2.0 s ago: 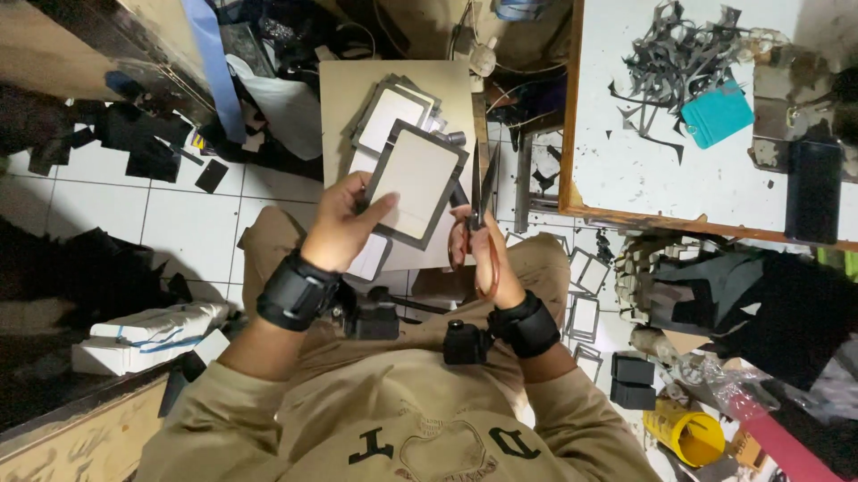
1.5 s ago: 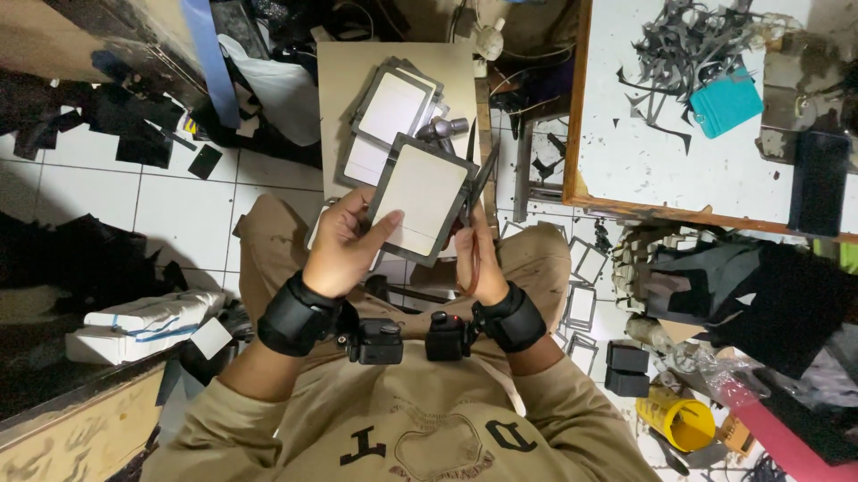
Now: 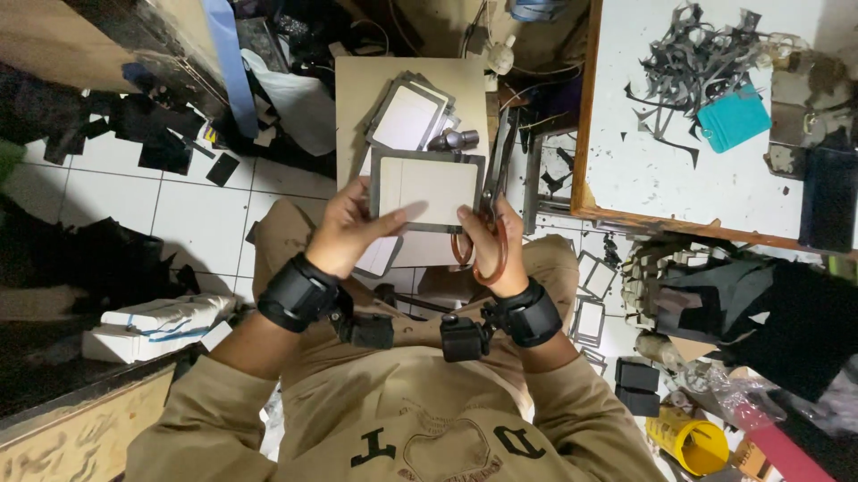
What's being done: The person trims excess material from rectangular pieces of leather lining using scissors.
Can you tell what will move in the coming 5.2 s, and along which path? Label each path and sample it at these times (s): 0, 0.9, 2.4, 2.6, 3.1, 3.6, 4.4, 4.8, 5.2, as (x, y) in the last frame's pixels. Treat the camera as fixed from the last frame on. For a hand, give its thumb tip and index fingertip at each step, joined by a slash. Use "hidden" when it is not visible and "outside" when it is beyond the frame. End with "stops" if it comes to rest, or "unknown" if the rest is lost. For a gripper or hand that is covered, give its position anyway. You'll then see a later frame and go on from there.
large scissors with copper-brown handles: (488, 212) (473, 228) (478, 217) (472, 223) (471, 224) (484, 230) (488, 219) (474, 227) (476, 232)
cream rectangular piece with dark leather border: (426, 191) (411, 192) (421, 204) (423, 206) (424, 207) (414, 195) (423, 215) (408, 210) (405, 211)
right hand: (462, 211)/(464, 204) (469, 234)/(460, 199) (474, 224)/(457, 212) (466, 235)/(458, 205) (464, 238)/(460, 204) (482, 244)/(463, 231) (456, 224)/(462, 214) (472, 237)/(454, 229) (467, 247)/(450, 225)

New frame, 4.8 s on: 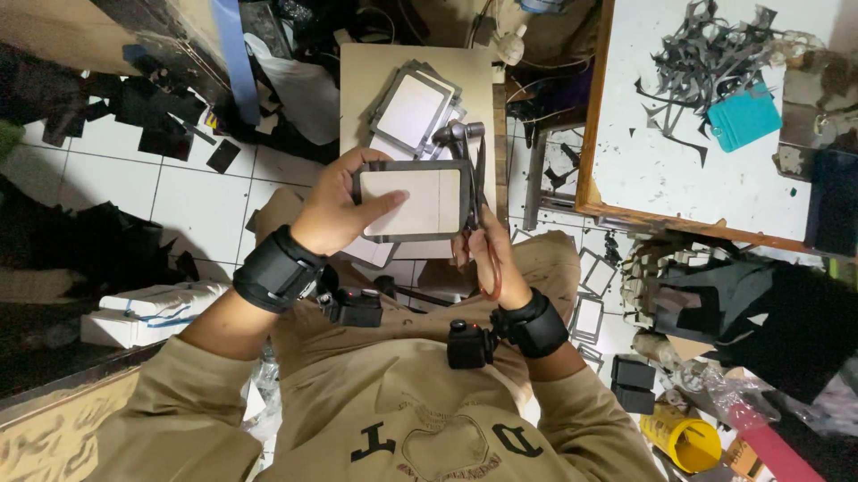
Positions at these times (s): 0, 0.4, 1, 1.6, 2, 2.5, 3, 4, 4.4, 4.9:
large scissors with copper-brown handles: (477, 221) (479, 225) (484, 228) (493, 241) (500, 239) (482, 237) (496, 240) (509, 224) stops
cream rectangular piece with dark leather border: (413, 201) (410, 201) (411, 203) (403, 202) (390, 211) (406, 231) stops
cream rectangular piece with dark leather border: (410, 110) (410, 110) (410, 110) (410, 110) (410, 110) (410, 110) (410, 110) (419, 94) (428, 95) (424, 101)
left hand: (402, 198)/(396, 172) (401, 196)/(398, 167) (404, 198)/(403, 162) (402, 193)/(412, 155) (390, 207)/(394, 173) (465, 210)/(477, 186) (453, 154)/(452, 158) (417, 129)/(389, 89) (410, 119)/(398, 71) (401, 124)/(412, 72)
right hand: (475, 230)/(457, 222) (470, 240)/(453, 218) (473, 236)/(468, 242) (484, 256)/(480, 250) (493, 250)/(485, 246) (491, 245)/(465, 250) (524, 243)/(471, 253) (535, 227)/(484, 232) (527, 229)/(481, 234) (518, 228)/(480, 231)

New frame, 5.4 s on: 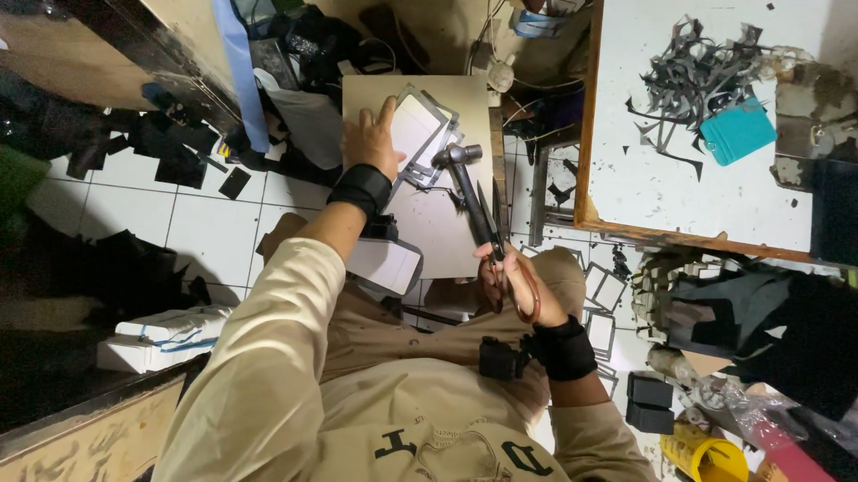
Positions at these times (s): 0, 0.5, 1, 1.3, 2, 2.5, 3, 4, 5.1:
large scissors with copper-brown handles: (497, 250) (495, 250) (498, 236) (487, 228) (486, 232) (491, 243) (488, 254) stops
cream rectangular piece with dark leather border: (413, 130) (409, 131) (414, 154) (430, 203) (440, 217) (439, 217) (415, 205) (422, 227) (415, 238)
left hand: (399, 158)/(392, 97) (402, 155)/(376, 119) (405, 167)/(395, 150) (419, 217)/(413, 195) (429, 229)/(425, 207) (423, 228)/(420, 203) (397, 204)/(393, 176) (406, 221)/(406, 193) (406, 226)/(408, 196)
right hand: (511, 253)/(478, 256) (506, 251)/(475, 256) (505, 241)/(475, 234) (487, 234)/(464, 217) (477, 246)/(474, 205) (488, 256)/(468, 224) (487, 272)/(467, 256) (481, 270)/(462, 257) (485, 264)/(470, 260)

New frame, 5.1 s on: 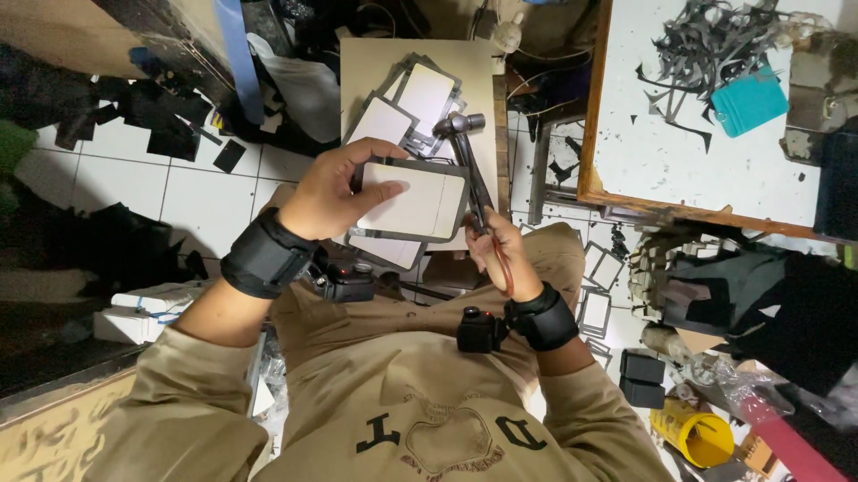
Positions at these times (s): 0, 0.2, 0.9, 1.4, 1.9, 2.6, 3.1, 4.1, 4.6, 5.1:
cream rectangular piece with dark leather border: (409, 199) (406, 192) (427, 202) (418, 196) (416, 195) (412, 183) (412, 192) (405, 201) (402, 202) (391, 192)
left hand: (400, 189)/(402, 159) (395, 176)/(397, 133) (435, 176)/(434, 150) (414, 189)/(409, 172) (415, 185)/(411, 167) (406, 169)/(399, 146) (413, 174)/(407, 152) (398, 196)/(398, 166) (395, 194)/(400, 164) (387, 167)/(391, 134)
right hand: (481, 231)/(465, 230) (485, 250)/(463, 235) (462, 227)/(459, 212) (470, 214)/(458, 202) (468, 222)/(461, 187) (483, 233)/(463, 224) (480, 221)/(466, 221) (474, 221)/(459, 214) (481, 226)/(468, 233) (481, 237)/(471, 239)

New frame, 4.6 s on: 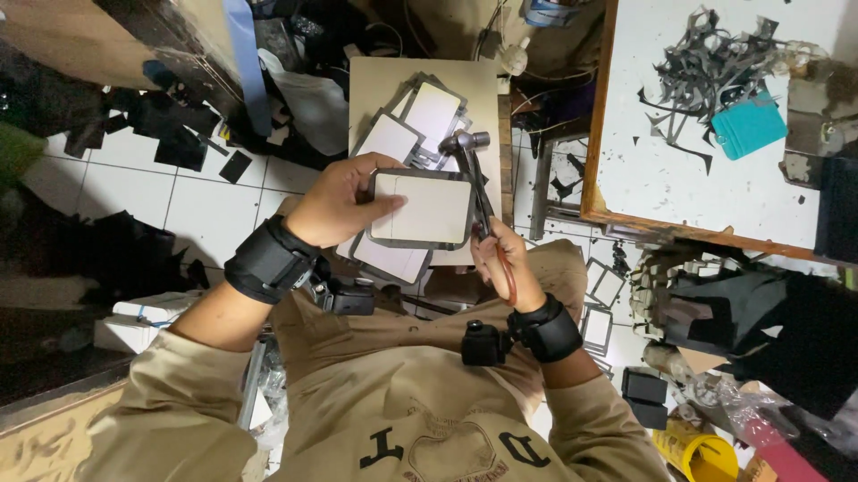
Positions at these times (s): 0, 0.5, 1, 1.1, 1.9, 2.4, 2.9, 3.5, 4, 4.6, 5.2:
large scissors with copper-brown handles: (487, 228) (490, 240) (498, 237) (493, 241) (497, 240) (503, 235) (493, 217) (484, 215) (490, 224) (496, 216) (493, 211)
cream rectangular piece with dark leather border: (420, 209) (413, 201) (377, 247) (398, 242) stops
cream rectangular piece with dark leather border: (387, 142) (387, 142) (387, 142) (387, 142) (387, 142) (390, 152) (411, 155) (444, 195) (434, 196) (438, 213) (437, 173)
left hand: (403, 204)/(408, 175) (396, 178)/(400, 146) (379, 223)/(372, 190) (383, 209)/(367, 170) (448, 162)/(447, 148) (387, 164)/(359, 123) (394, 160)/(387, 155) (418, 200)/(419, 189) (411, 197)/(415, 183) (431, 196)/(430, 176) (409, 190)/(410, 181)
right hand: (486, 238)/(472, 245) (485, 249)/(474, 251) (498, 240)/(480, 244) (496, 241)/(475, 247) (525, 238)/(475, 251) (523, 234)/(481, 241) (502, 225)/(470, 222) (474, 226)/(475, 189) (483, 231)/(466, 222) (471, 219)/(474, 211) (490, 217)/(472, 227)

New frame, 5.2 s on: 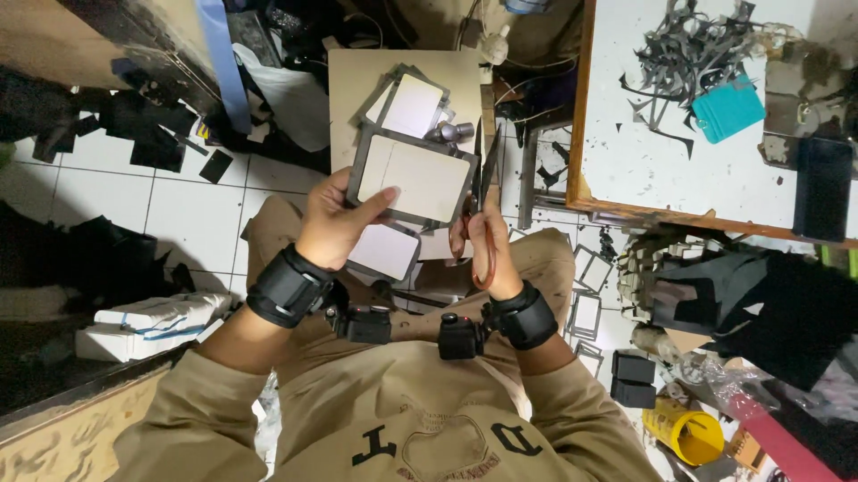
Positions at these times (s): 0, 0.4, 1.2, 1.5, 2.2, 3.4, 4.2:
large scissors with copper-brown handles: (479, 208) (476, 209) (482, 222) (484, 226) (476, 209) (473, 230) (469, 234)
cream rectangular piece with dark leather border: (413, 178) (415, 180) (406, 171) (401, 169) (425, 200) (397, 179) (388, 177)
left hand: (390, 191)/(391, 182) (392, 194)/(394, 184) (377, 178)/(377, 169) (375, 168)/(379, 150) (416, 209)/(420, 184) (381, 176)/(380, 154) (378, 167)/(376, 150)
right hand: (476, 214)/(459, 225) (471, 221)/(458, 198) (481, 228)/(461, 223) (482, 230)/(464, 230) (473, 215)/(461, 215) (474, 237)/(456, 233) (466, 242)/(453, 242)

